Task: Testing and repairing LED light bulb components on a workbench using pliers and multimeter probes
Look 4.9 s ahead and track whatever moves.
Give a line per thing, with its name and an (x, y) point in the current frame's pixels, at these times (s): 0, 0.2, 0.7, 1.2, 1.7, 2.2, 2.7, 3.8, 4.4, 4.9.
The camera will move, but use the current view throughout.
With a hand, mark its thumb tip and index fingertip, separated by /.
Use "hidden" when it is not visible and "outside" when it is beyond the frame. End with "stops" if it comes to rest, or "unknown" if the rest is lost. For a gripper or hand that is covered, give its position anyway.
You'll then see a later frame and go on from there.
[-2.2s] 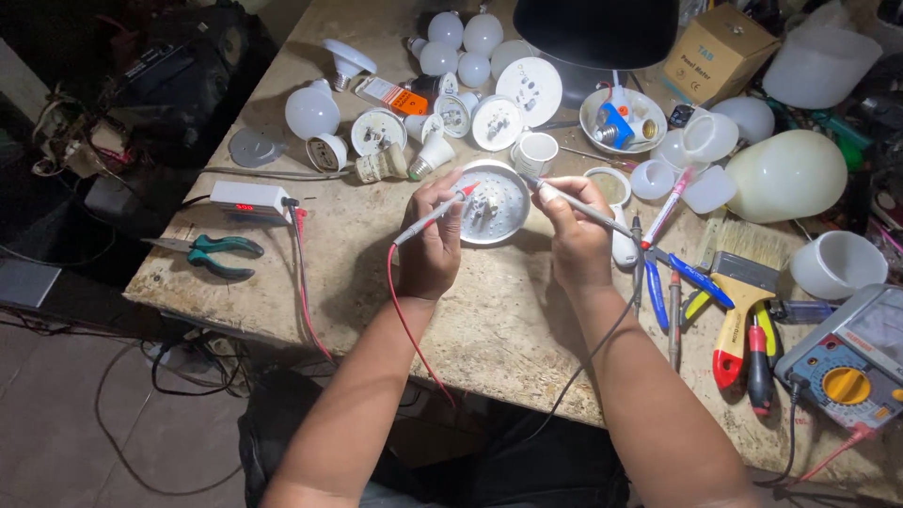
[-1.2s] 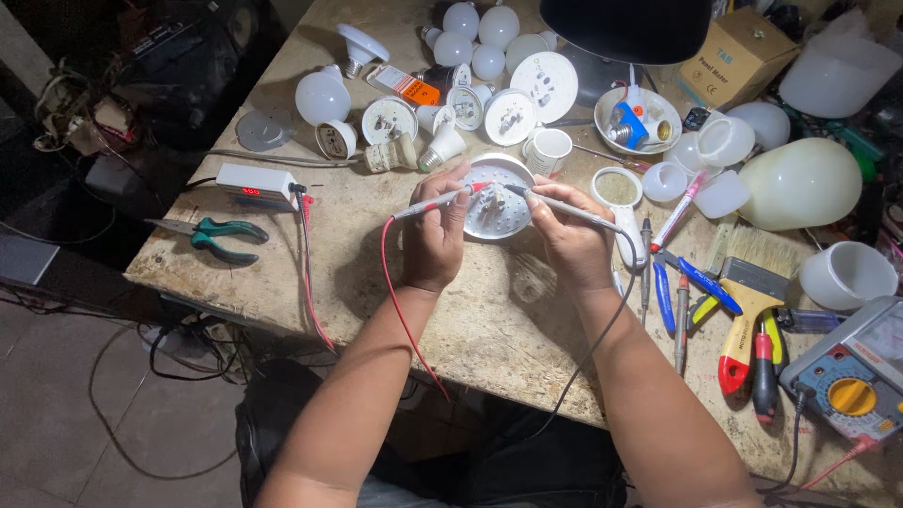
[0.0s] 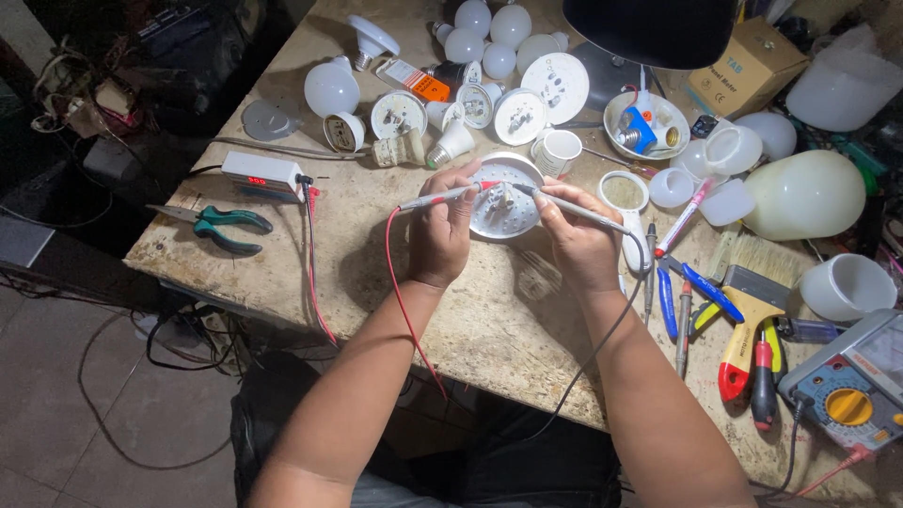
open LED bulb with round board: (504, 198) (505, 197) (504, 197) (504, 197) (504, 197) (504, 198) (510, 195) (489, 199) (506, 200) (532, 193)
red-tipped test probe: (444, 196) (446, 195) (444, 196) (446, 195) (446, 196) (446, 197) (450, 195) (437, 200) (448, 211) (469, 210)
black-tipped test probe: (571, 206) (573, 206) (571, 206) (571, 206) (571, 205) (572, 206) (643, 203) (559, 247) stops
blue-handled cutting pliers: (681, 285) (681, 285) (681, 285) (681, 285) (681, 285) (681, 285) (681, 285) (683, 289) (638, 260) (592, 211)
left hand: (472, 187)/(469, 191) (472, 189)/(470, 190) (472, 187)/(469, 190) (474, 187)/(471, 190) (475, 188)/(471, 190) (475, 188)/(471, 190) (478, 189)/(474, 192) (461, 194)/(461, 191) (475, 189)/(464, 180) (502, 193)/(487, 189)
right hand: (539, 198)/(544, 187) (540, 199)/(545, 187) (540, 197)/(545, 186) (541, 198)/(546, 187) (542, 196)/(546, 186) (541, 196)/(546, 186) (601, 184)/(606, 169) (688, 290)/(714, 259) (633, 273)/(660, 212) (577, 236)/(602, 235)

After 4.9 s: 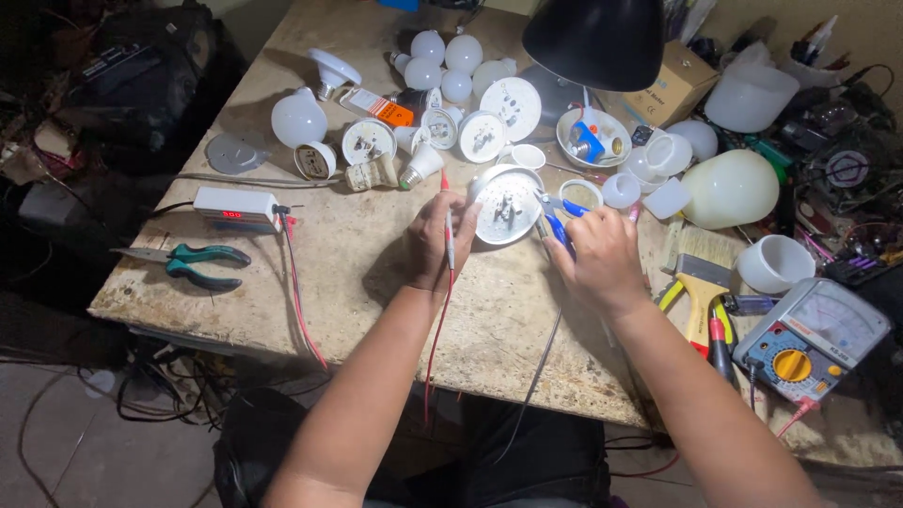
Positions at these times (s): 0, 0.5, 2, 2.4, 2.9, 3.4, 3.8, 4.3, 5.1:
red-tipped test probe: (449, 226) (445, 227) (448, 225) (446, 226) (451, 232) (460, 237) (454, 241) (445, 234) (450, 244)
black-tipped test probe: (540, 252) (540, 252) (540, 252) (540, 252) (540, 252) (544, 247) (546, 243) (549, 239) (630, 205)
blue-handled cutting pliers: (560, 217) (540, 215) (539, 217) (579, 225) (606, 246) (625, 255) stops
left hand: (478, 207)/(463, 205) (457, 203)/(455, 198) (459, 207)/(458, 201) (455, 206)/(455, 198) (461, 211)/(463, 204) (474, 220)/(477, 218) (467, 225)/(472, 220) (459, 218)/(460, 213) (469, 220)/(468, 197)
right hand: (548, 242)/(570, 239) (532, 236)/(552, 235) (539, 235)/(558, 238) (565, 244)/(591, 247) (588, 252)/(610, 244) (550, 225)/(548, 192) (554, 218)/(548, 196) (556, 231)/(550, 216) (627, 190)/(609, 181)

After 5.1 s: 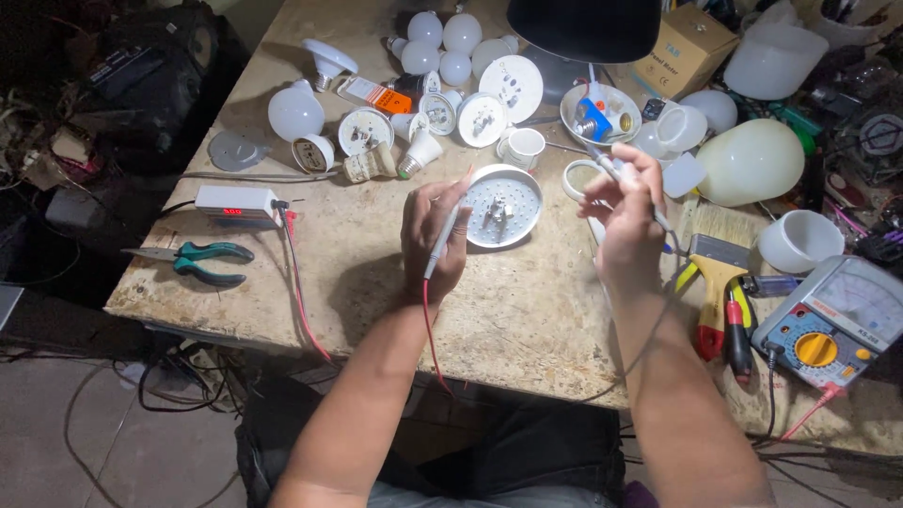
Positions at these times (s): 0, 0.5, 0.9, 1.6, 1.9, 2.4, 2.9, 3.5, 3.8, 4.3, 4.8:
open LED bulb with round board: (501, 207) (498, 198) (491, 186) (489, 189) stops
red-tipped test probe: (446, 233) (439, 214) (426, 204) stops
black-tipped test probe: (628, 186) (557, 200) (585, 179) (567, 189) (561, 191) (553, 191) (549, 190) (539, 195) stops
left hand: (464, 207)/(462, 184) (456, 196)/(453, 186) (445, 189)/(443, 178) (454, 189)/(452, 186) stops
right hand: (631, 170)/(612, 160) (534, 195)/(541, 170) (575, 160)/(575, 134) (529, 179)/(536, 172) (519, 184)/(526, 178) stops

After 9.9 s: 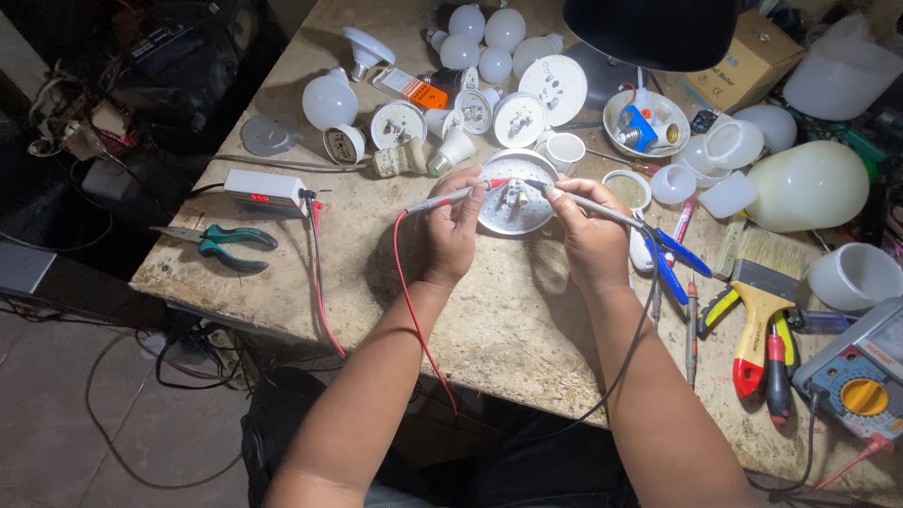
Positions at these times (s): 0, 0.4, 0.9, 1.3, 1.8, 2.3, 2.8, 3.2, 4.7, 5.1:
open LED bulb with round board: (516, 193) (516, 193) (518, 193) (524, 194) (524, 193) (523, 194) (525, 193) (525, 193) (532, 167) (536, 166)
red-tipped test probe: (454, 196) (454, 197) (453, 197) (456, 199) (454, 202) (452, 197) (453, 199) (455, 198) (466, 159) (473, 156)
black-tipped test probe: (584, 202) (585, 201) (586, 203) (600, 200) (592, 201) (599, 199) (591, 202) (597, 201) (620, 196) (618, 196)
left hand: (479, 185)/(480, 184) (478, 186)/(480, 184) (478, 185)/(480, 184) (480, 186)/(483, 184) (479, 190)/(482, 188) (477, 186)/(482, 183) (478, 187)/(483, 187) (480, 187)/(484, 186) (498, 151)/(500, 148) (505, 150)/(506, 149)
right hand: (549, 190)/(557, 184) (550, 189)/(557, 183) (548, 191)/(556, 184) (563, 184)/(571, 179) (556, 188)/(563, 181) (562, 184)/(568, 178) (554, 192)/(561, 184) (562, 187)/(568, 183) (589, 176)/(594, 178) (585, 174)/(592, 174)

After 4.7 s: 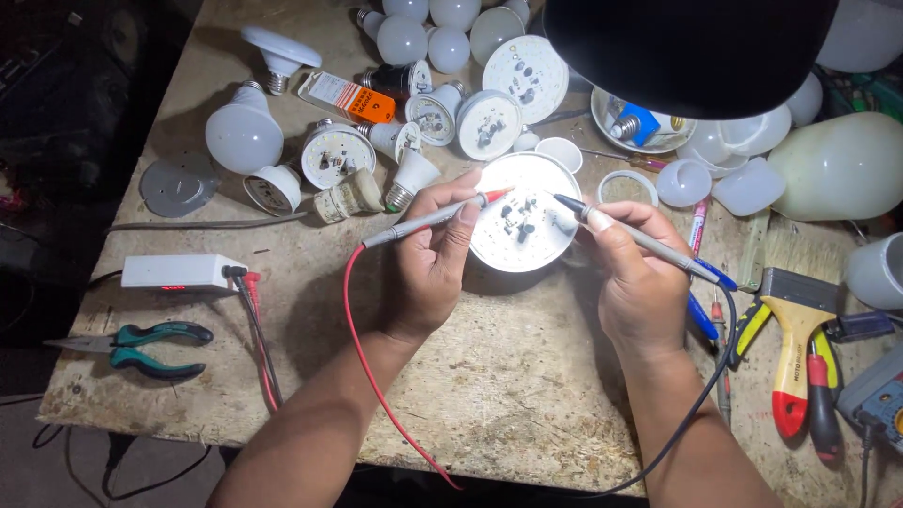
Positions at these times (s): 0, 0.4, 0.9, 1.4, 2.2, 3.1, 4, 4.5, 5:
red-tipped test probe: (432, 219) (441, 218) (449, 218) (451, 220) (448, 223) stops
black-tipped test probe: (638, 237) (636, 237) (631, 239) (625, 239) (620, 241) (614, 239) (609, 236) (614, 235) (622, 235)
left hand: (474, 206)/(475, 195) (483, 205)/(484, 199) (490, 205)/(489, 199) (494, 206)/(492, 199) (491, 209)/(488, 203) (489, 218)/(485, 214) (488, 215)/(485, 213) (497, 216)/(493, 212) (483, 219)/(484, 218)
right hand: (596, 213)/(601, 211) (590, 212)/(598, 208) (584, 214)/(595, 207) (579, 215)/(591, 206) (575, 218)/(588, 204) (570, 218)/(581, 212) (566, 216)/(575, 208) (569, 214)/(578, 208) (577, 211)/(587, 204)

